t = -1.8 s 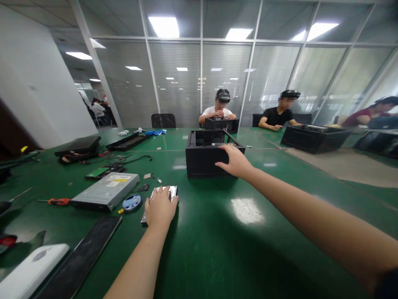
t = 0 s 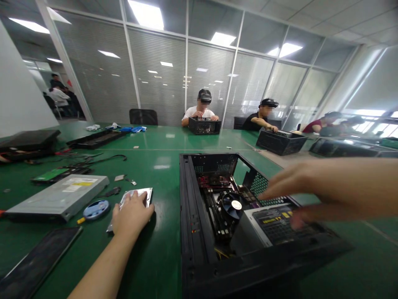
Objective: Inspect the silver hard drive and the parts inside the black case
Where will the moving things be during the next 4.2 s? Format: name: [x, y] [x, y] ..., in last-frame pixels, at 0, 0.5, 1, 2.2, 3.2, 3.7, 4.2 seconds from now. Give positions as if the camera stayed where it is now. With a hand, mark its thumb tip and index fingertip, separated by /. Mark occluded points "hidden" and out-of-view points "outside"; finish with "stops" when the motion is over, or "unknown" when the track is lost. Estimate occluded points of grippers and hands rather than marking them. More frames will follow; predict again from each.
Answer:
red graphics card: [213, 180] [211, 182] [210, 184] hidden [218, 180] [211, 170] [212, 173]
left hand: [151, 203]/[146, 193] [155, 204]/[146, 192] [161, 205]/[153, 194] [160, 206]/[153, 195] [161, 204]/[152, 194] [161, 205]/[152, 194] [159, 207]/[152, 194]

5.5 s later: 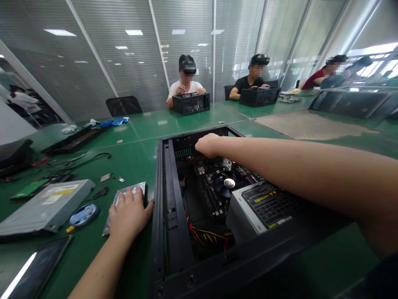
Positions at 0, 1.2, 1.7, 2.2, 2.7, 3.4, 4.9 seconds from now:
right hand: [211, 157]/[202, 152] [203, 153]/[201, 150] [202, 152]/[200, 150] [202, 152]/[200, 148] [204, 151]/[201, 147] [203, 151]/[201, 148] [209, 181]/[214, 163]

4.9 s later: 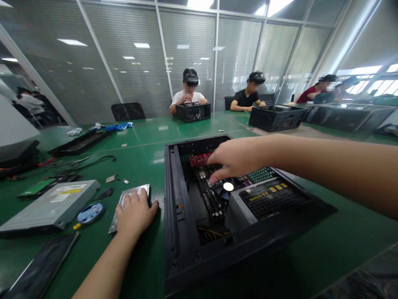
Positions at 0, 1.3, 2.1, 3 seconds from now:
black computer case: [231, 209] [176, 147] stops
silver hard drive: [131, 208] [131, 208] [141, 205] [183, 204]
left hand: [154, 199]/[144, 190] [155, 201]/[143, 191] [157, 198]/[146, 192] [175, 201]/[175, 192]
right hand: [211, 182]/[215, 168] [189, 150]/[191, 139] [194, 211]/[193, 190] [193, 223]/[194, 181]

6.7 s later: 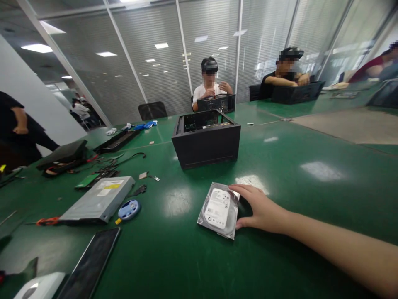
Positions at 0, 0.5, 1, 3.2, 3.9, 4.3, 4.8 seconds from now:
silver hard drive: [219, 210] [219, 210] [219, 210] [234, 210] [229, 190] [228, 193] [233, 190]
right hand: [237, 228]/[230, 188] [236, 225]/[230, 190] [238, 220]/[231, 189] [252, 246]/[230, 214] [249, 192]/[238, 178] [248, 196]/[238, 179] [250, 189]/[240, 176]

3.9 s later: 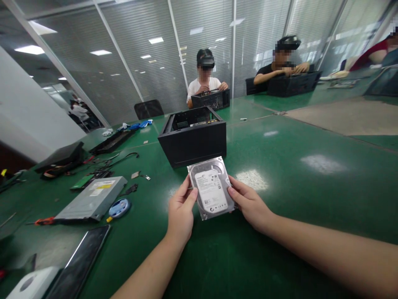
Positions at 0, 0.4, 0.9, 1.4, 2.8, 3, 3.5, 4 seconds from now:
silver hard drive: [211, 188] [209, 191] [213, 187] [229, 198] [200, 206] [199, 208] [187, 204] [142, 207]
left hand: [197, 189]/[192, 174] [209, 198]/[191, 173] [214, 209]/[189, 174] [211, 202]/[191, 173] [214, 202]/[188, 179] [207, 204]/[189, 181] [194, 200]/[182, 186] [167, 195]/[171, 186]
right hand: [228, 189]/[220, 176] [225, 193]/[220, 177] [228, 186]/[222, 174] [228, 204]/[230, 222] [221, 217]/[210, 210] [225, 218]/[220, 218] [216, 182]/[210, 166] [193, 135]/[196, 127]

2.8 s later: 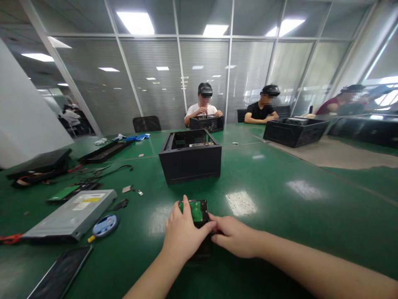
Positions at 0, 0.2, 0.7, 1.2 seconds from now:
silver hard drive: [195, 226] [193, 228] [181, 224] [132, 226]
left hand: [210, 222]/[185, 196] [202, 224]/[186, 199] [190, 220]/[178, 204] [162, 213]/[166, 203]
right hand: [216, 238]/[206, 230] [220, 239]/[215, 239] [212, 201]/[208, 186] [193, 155]/[196, 148]

